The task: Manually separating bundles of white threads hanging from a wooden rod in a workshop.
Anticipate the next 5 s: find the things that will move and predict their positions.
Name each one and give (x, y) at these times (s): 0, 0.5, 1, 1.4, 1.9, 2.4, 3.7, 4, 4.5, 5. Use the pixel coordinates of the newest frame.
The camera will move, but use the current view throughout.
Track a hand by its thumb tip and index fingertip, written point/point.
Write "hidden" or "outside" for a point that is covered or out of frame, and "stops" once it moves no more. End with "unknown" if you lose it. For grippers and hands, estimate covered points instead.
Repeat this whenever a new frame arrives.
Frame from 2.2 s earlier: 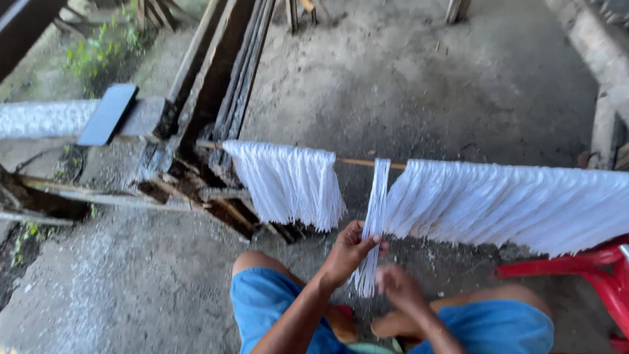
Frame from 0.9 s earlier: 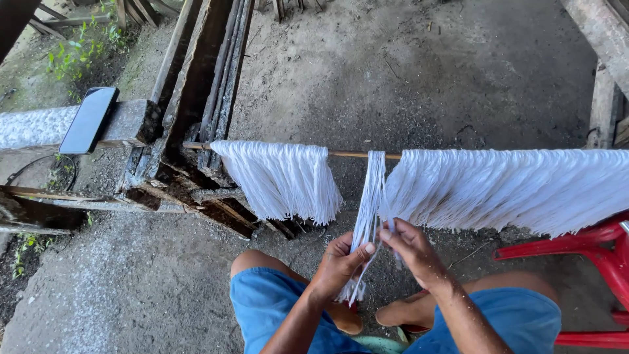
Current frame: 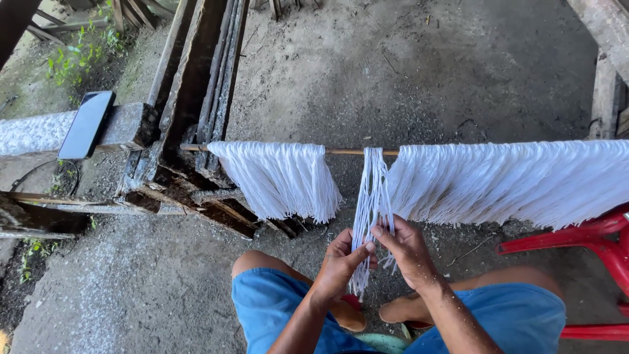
small bundle of white threads: (371, 211) (376, 208) (377, 208) (375, 201) (370, 207) (378, 206) (375, 214) (377, 215) (383, 215) (386, 209)
left hand: (372, 245)/(371, 242) (375, 235)/(374, 232) (376, 222)/(377, 225) (364, 228)/(367, 228) (365, 239)/(369, 251) (356, 239)/(360, 244) (349, 244)/(348, 250) (363, 241)/(364, 238) (371, 234)/(371, 236) (355, 236)/(355, 237)
right hand: (375, 230)/(372, 233) (382, 232)/(380, 233) (383, 232)/(376, 229) (392, 233)/(389, 236) (370, 234)/(363, 234) (379, 234)/(375, 230) (364, 236)/(369, 245) (368, 249)/(366, 251) (377, 250)/(372, 250) (389, 244)/(381, 245)

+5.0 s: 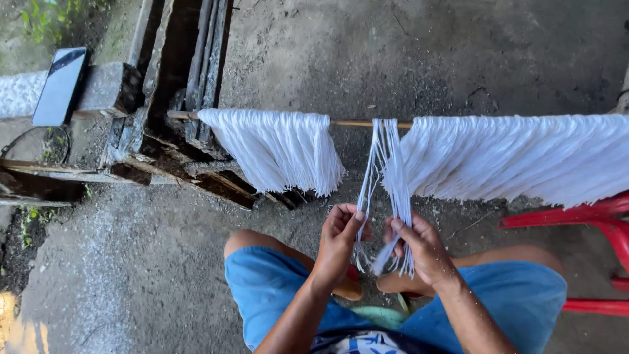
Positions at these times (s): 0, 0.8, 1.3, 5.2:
left hand: (360, 217)/(360, 219) (354, 230)/(358, 230) (367, 242)/(364, 246) (254, 76)/(251, 80)
right hand: (394, 225)/(386, 226) (391, 195)/(402, 196) (374, 228)/(367, 227) unknown

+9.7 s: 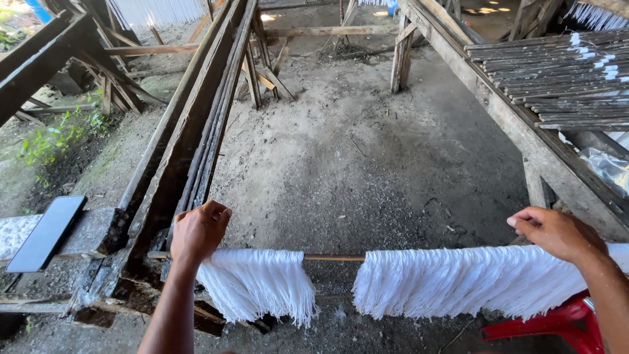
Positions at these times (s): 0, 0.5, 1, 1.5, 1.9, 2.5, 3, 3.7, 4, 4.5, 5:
left hand: (228, 210)/(225, 214) (229, 210)/(226, 214) (229, 211)/(226, 215) (229, 211)/(225, 213) (224, 213)/(220, 214) (216, 207)/(215, 208) (214, 210)/(211, 209) (227, 211)/(222, 214) stops

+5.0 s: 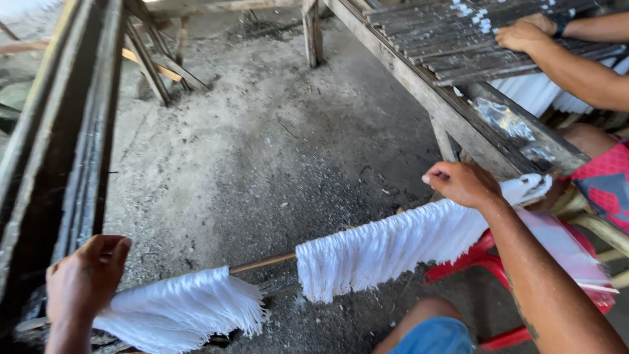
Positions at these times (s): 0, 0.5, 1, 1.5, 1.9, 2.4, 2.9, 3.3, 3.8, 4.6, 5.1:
small bundle of white threads: hidden hidden hidden hidden hidden (218, 288) (285, 276) (279, 280) (278, 283) (277, 280) (282, 308)
left hand: (126, 244)/(123, 247) (125, 245)/(122, 248) (125, 237)/(116, 244) (115, 236)/(115, 245) (288, 290)/(284, 281) (241, 281)/(210, 263) (276, 261)/(272, 262) (275, 265)/(269, 265) (261, 266)/(263, 266) (275, 280)/(281, 282) (300, 348)/(309, 340)
right hand: (425, 177)/(429, 182) (425, 174)/(431, 180) (507, 182)/(516, 168) (463, 206)/(471, 179) (344, 245)/(342, 224) (345, 243)/(355, 230) (346, 244)/(353, 228) (338, 258)/(338, 235) (296, 272)/(300, 267) (294, 305)/(290, 271) (300, 326)/(296, 318)

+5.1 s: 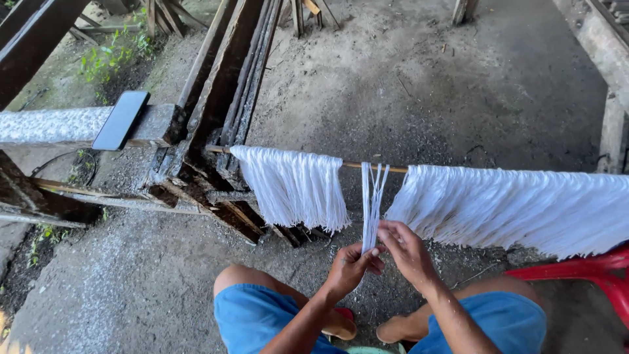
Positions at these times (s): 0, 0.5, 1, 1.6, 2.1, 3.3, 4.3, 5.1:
left hand: (378, 251)/(385, 251) (384, 250)/(383, 247) (381, 255)/(381, 255) (373, 262)/(370, 260) (364, 254)/(370, 248) (351, 246)/(354, 250) (356, 252)/(358, 262) (354, 244)/(355, 252)
right hand: (383, 236)/(378, 232) (385, 243)/(384, 246) (388, 248)/(386, 252) (383, 245)/(375, 245) (375, 243)/(370, 239) (367, 243)/(365, 245) (376, 237)/(378, 236) (372, 238)/(369, 238)

